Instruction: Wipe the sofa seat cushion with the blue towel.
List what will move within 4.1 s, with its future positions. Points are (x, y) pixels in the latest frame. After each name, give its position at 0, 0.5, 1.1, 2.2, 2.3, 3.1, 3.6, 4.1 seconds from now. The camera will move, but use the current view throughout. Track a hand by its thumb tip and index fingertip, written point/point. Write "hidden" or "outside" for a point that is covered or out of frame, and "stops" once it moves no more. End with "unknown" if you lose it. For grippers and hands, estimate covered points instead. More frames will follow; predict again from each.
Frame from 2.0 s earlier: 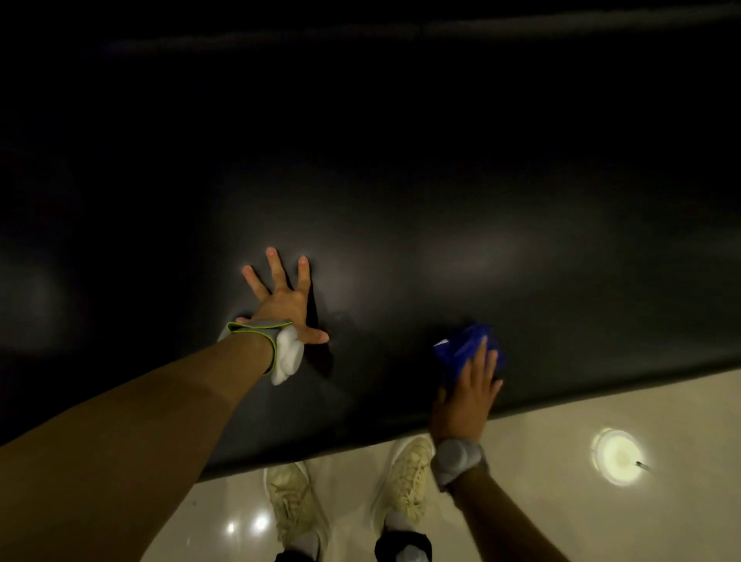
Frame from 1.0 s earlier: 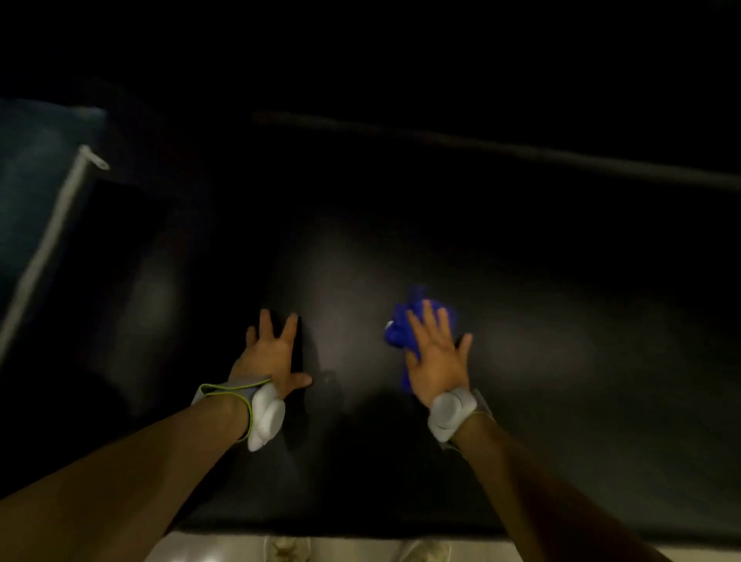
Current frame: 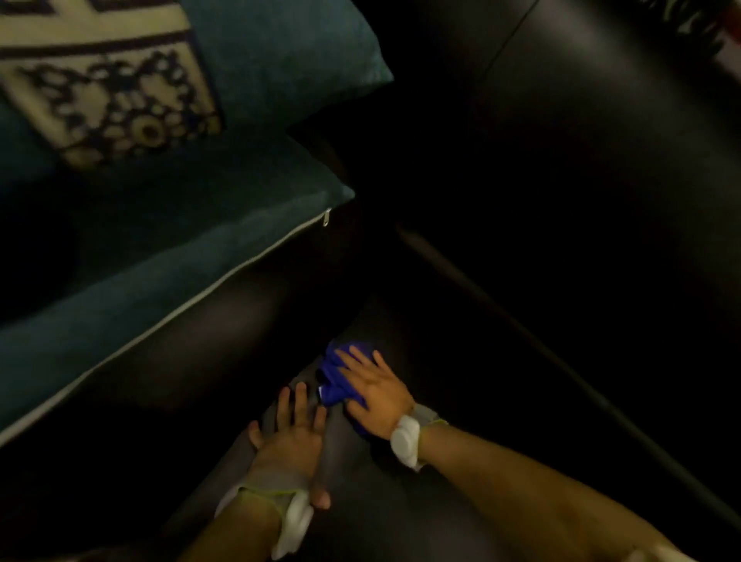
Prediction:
blue towel: (340, 377) (351, 346) (390, 318) (393, 319) (392, 321) (316, 460) (249, 516) outside
left hand: (326, 500)/(322, 398) (357, 466)/(325, 400) (398, 440)/(317, 410) (393, 442)/(320, 411) (393, 442)/(320, 411) (317, 527)/(263, 504) outside/(206, 554) outside
right hand: (351, 401)/(338, 360) (353, 364)/(349, 330) (393, 335)/(382, 307) (398, 330)/(389, 302) (399, 335)/(391, 307) (337, 467)/(301, 449) (274, 521)/(232, 501) outside

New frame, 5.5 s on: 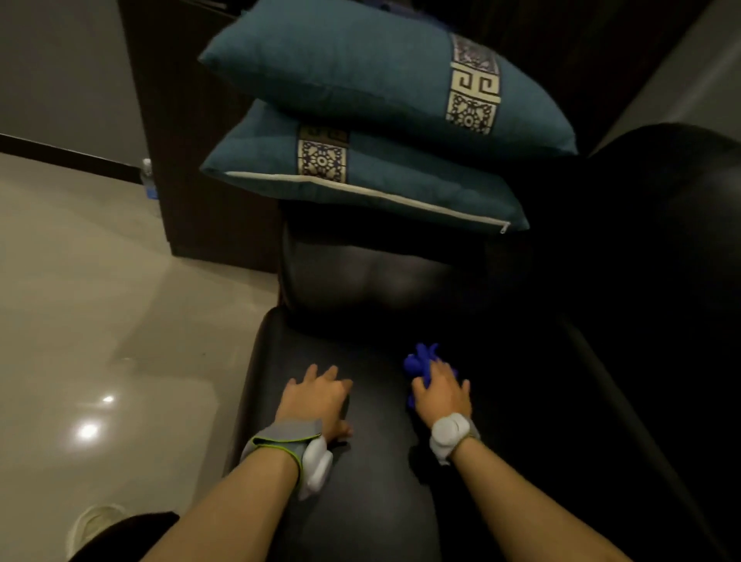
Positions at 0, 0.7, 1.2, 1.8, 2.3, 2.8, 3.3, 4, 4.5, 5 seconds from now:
blue towel: (421, 365) (446, 388) (470, 423) (438, 430) (301, 471) (258, 457) (311, 460) (449, 537) outside (381, 450)
left hand: (350, 429)/(347, 380) (373, 434)/(358, 367) (370, 434)/(358, 371) (332, 434)/(287, 377) (254, 442)/(257, 419) (230, 445)/(226, 438) (295, 510)/(301, 436) (294, 501)/(286, 426) (286, 480)/(289, 427) (200, 527)/(207, 491)
right hand: (418, 381)/(428, 356) (450, 413)/(448, 378) (479, 449)/(471, 408) (446, 450)/(435, 407) (327, 499)/(299, 452) (262, 499)/(241, 450) (318, 498)/(309, 441) outside/(444, 516) outside/(472, 545) (378, 482)/(390, 434)

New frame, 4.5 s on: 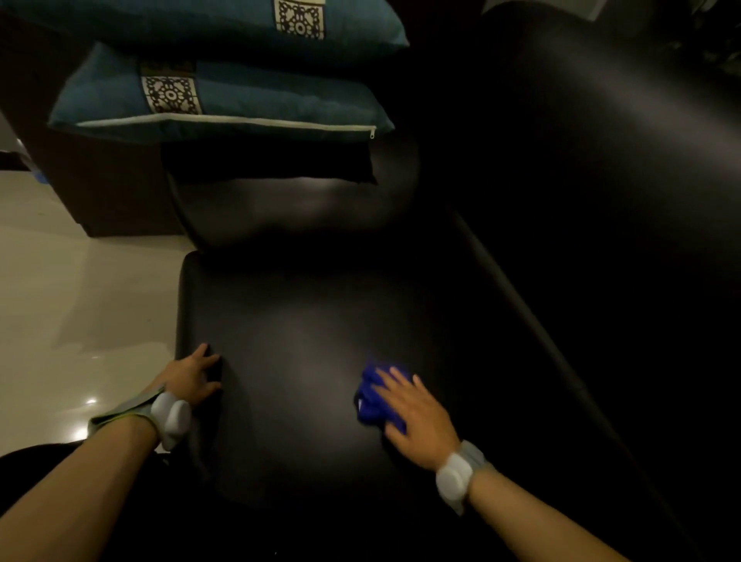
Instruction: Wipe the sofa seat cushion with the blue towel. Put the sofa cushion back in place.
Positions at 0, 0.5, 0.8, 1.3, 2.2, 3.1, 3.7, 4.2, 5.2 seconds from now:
blue towel: (376, 399) (287, 343) (232, 434) (170, 421) (284, 320) (381, 369) (456, 411) (276, 386) (185, 90)
left hand: (220, 379)/(217, 342) (150, 422)/(153, 400) (173, 389)/(196, 352) (147, 398)/(158, 378) (182, 382)/(198, 367) (255, 387)/(251, 333) (306, 412)/(297, 377) (240, 369)/(245, 356) outside
right hand: (389, 428)/(375, 385) (297, 361)/(304, 327) (265, 450)/(235, 414) (205, 443)/(173, 420) (310, 337)/(296, 305) (390, 397)/(386, 358) (432, 428)/(456, 395) (276, 422)/(278, 372) outside/(237, 16)

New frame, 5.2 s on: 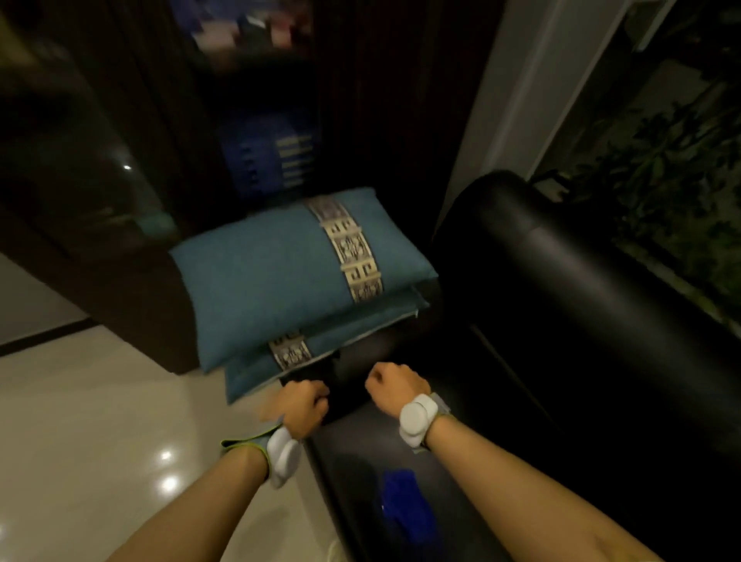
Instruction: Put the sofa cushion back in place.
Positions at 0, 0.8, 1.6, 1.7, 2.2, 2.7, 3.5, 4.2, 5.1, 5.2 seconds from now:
teal cushion with patterned stripe: (299, 272) (299, 272) (306, 293) (304, 293) (313, 277) (437, 315) outside outside outside outside
left hand: (324, 398)/(331, 389) (203, 238)/(213, 235) (249, 233)/(246, 237) (247, 232)/(241, 234) (260, 205)/(253, 209) (400, 196)/(390, 191) outside outside outside outside
right hand: (370, 378)/(373, 384) (346, 216)/(344, 226) (323, 204)/(324, 208) (326, 205)/(329, 210) (365, 194)/(365, 203) (593, 301)/(593, 304) outside outside outside outside

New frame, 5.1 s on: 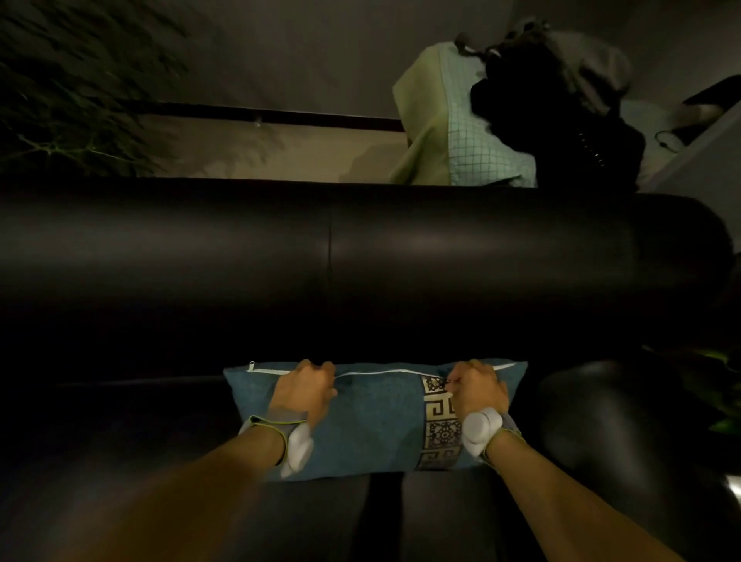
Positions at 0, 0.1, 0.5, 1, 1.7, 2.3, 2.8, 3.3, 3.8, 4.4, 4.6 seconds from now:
teal cushion with patterned stripe: (376, 419) (375, 420) (354, 416) stops
left hand: (335, 382)/(326, 375) (329, 383)/(323, 377) (273, 398)/(277, 383) outside unknown
right hand: (457, 385)/(452, 380) (452, 384)/(447, 377) (415, 381)/(415, 384) outside unknown

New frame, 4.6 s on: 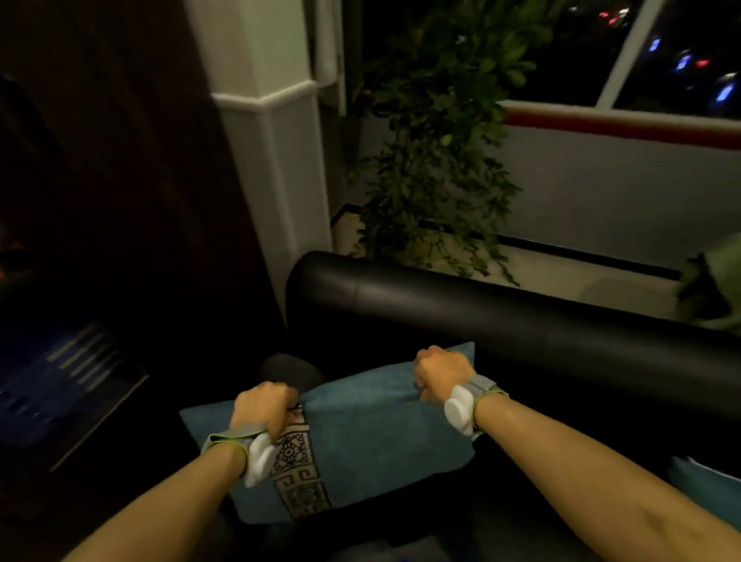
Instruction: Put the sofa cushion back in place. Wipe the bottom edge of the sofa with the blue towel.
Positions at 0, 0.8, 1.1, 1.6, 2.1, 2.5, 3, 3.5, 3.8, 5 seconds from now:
blue towel: outside outside outside outside outside outside outside outside outside (164, 528)
teal cushion with patterned stripe: (347, 440) (489, 449) (483, 447) (492, 445) stops
left hand: (295, 410)/(287, 409) (466, 401)/(463, 398) (463, 401)/(460, 402) (467, 386)/(474, 381) (436, 390)/(441, 384) (382, 512)/(390, 495) outside/(383, 561) outside outside (115, 553)/(110, 541)
right hand: (422, 387)/(420, 376) (573, 445)/(577, 441) (560, 442)/(562, 437) (561, 423)/(560, 417) (514, 422)/(513, 416) (462, 491)/(458, 488) outside outside outside (162, 517)/(155, 502)

